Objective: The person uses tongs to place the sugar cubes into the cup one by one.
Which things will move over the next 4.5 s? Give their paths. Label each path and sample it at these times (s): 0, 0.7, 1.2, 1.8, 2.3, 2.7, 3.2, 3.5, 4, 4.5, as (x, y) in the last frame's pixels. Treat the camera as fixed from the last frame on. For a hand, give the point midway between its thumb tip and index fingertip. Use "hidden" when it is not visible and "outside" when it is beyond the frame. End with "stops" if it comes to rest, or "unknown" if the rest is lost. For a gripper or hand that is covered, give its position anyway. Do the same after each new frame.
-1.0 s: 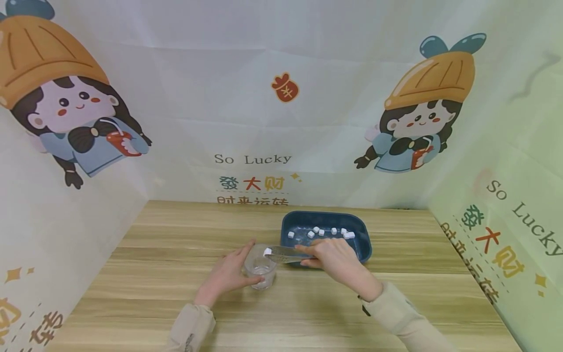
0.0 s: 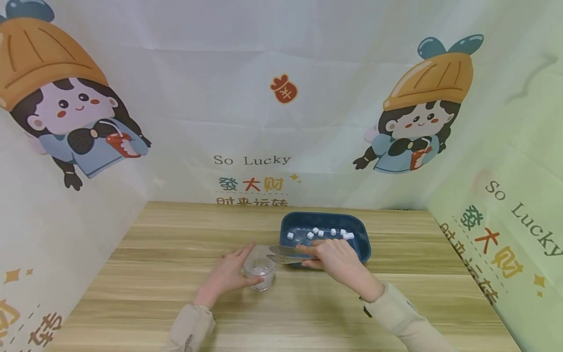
metal tongs: (295, 255) (302, 252) (309, 248) (325, 239) (331, 235) (335, 232) (338, 232) (340, 232) (343, 232) (347, 233)
right hand: (291, 249) (298, 248) (304, 245) (317, 236) (323, 232) (328, 231) (331, 231) (333, 231) (339, 233) (341, 233)

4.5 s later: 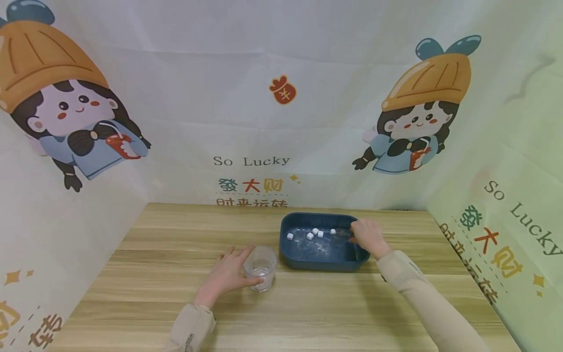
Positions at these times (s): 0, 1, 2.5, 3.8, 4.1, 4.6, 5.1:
metal tongs: (347, 234) (344, 234) (349, 238) (349, 233) (346, 232) (336, 232) (321, 235)
white sugar cube: (333, 232) (333, 232) (332, 234) (326, 222) (322, 220) (310, 221) (295, 224)
right hand: (341, 233) (337, 231) (342, 236) (342, 232) (340, 231) (332, 232) (319, 235)

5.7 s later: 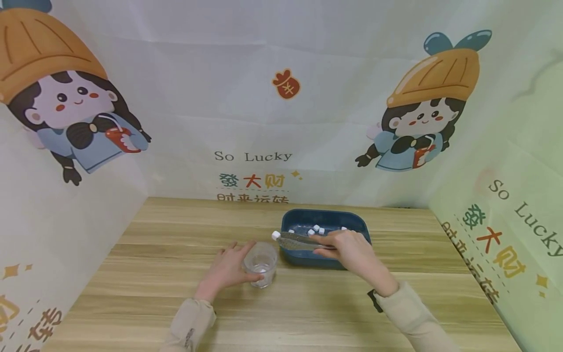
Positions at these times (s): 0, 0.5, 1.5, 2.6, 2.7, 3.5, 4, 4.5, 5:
metal tongs: (304, 242) (296, 251) (294, 253) (305, 249) (307, 248) (329, 235) (339, 231) (344, 230) (347, 229)
white sugar cube: (276, 236) (268, 247) (255, 269) stops
right hand: (303, 240) (295, 246) (293, 247) (302, 243) (304, 243) (321, 234) (332, 229) (336, 228) (338, 227)

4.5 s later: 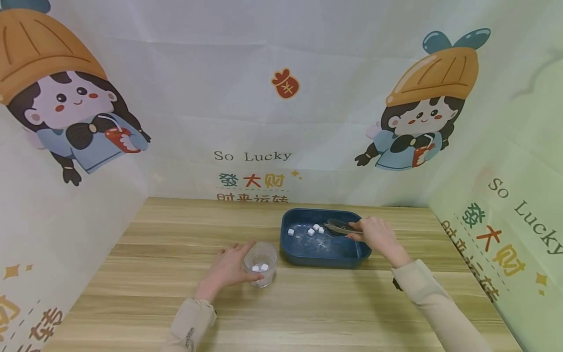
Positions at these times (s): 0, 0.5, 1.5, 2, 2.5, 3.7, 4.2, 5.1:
metal tongs: (344, 229) (347, 228) (349, 229) (352, 230) hidden (349, 238) stops
right hand: (336, 227) (338, 227) (344, 230) (347, 225) unknown

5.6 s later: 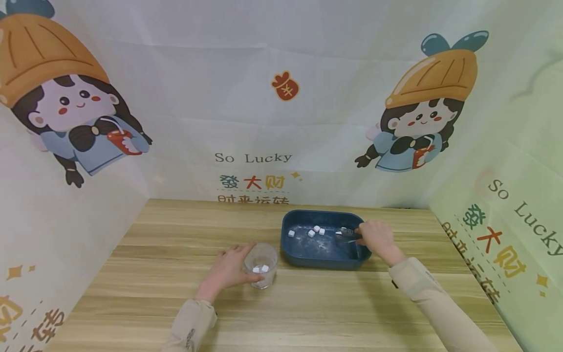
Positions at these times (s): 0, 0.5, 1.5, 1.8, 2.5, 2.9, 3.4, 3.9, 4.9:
metal tongs: (353, 234) (352, 231) (344, 229) (339, 230) (325, 237) (308, 240) (293, 246) (289, 248) (306, 240)
white sugar cube: (339, 234) (338, 229) (326, 226) (319, 226) (302, 234) (285, 239) (270, 245) (259, 265) (259, 265)
right hand: (345, 233) (345, 229) (336, 227) (331, 228) (317, 235) (303, 239) (289, 243) (286, 244) (301, 238)

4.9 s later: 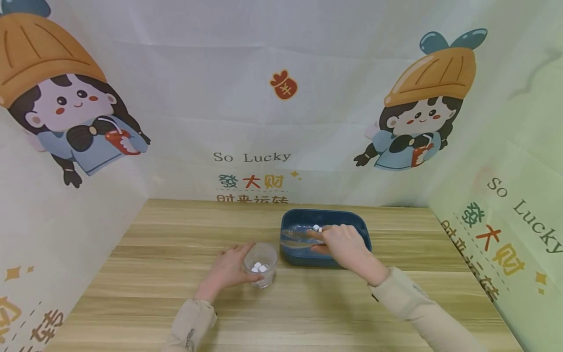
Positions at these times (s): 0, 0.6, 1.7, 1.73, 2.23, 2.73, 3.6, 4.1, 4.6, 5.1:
metal tongs: (305, 239) (319, 233) (341, 225) (342, 225) (345, 223) (348, 224) (351, 228) stops
right hand: (300, 237) (315, 229) (333, 224) (333, 224) (338, 226) (341, 227) unknown

